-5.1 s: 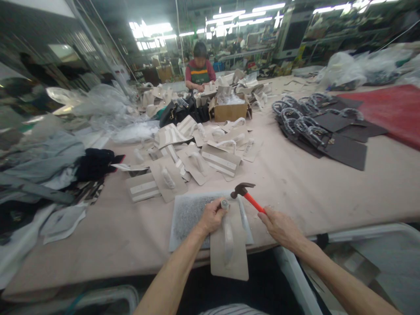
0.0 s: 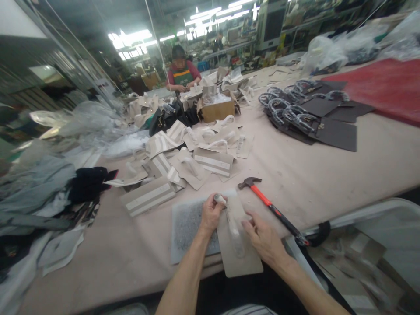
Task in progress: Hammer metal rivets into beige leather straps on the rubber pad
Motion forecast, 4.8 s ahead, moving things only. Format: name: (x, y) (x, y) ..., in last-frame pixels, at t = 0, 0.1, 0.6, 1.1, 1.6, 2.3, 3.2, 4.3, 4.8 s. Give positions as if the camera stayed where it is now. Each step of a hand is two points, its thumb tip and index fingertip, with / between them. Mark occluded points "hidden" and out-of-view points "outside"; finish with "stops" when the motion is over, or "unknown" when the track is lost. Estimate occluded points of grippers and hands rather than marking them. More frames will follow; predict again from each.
claw hammer with orange and black handle: (272, 207) (271, 207) (267, 211) (264, 197) (282, 190) (261, 214) (274, 205) (272, 202) (268, 207)
metal rivet setter: (217, 199) (218, 199) (220, 199) (223, 200) (225, 202) (225, 204) (202, 195) (216, 200) (219, 201)
beige leather panel with strap: (237, 235) (238, 235) (237, 235) (237, 237) (236, 237) (238, 239) (224, 226) (234, 240) (235, 240)
left hand: (225, 201)/(225, 199) (225, 201)/(225, 199) (227, 203)/(226, 199) (227, 206)/(229, 203) (227, 208)/(230, 206) (227, 209)/(229, 207) (212, 195)/(210, 193) (224, 204)/(224, 201) (224, 207)/(225, 202)
right hand: (246, 220)/(246, 213) (261, 214)/(263, 208) (264, 215)/(264, 212) (259, 203)/(266, 211) (270, 198)/(277, 206) (262, 216)/(268, 222) (239, 221)/(236, 219) (273, 207)/(277, 206) (259, 198)/(260, 202)

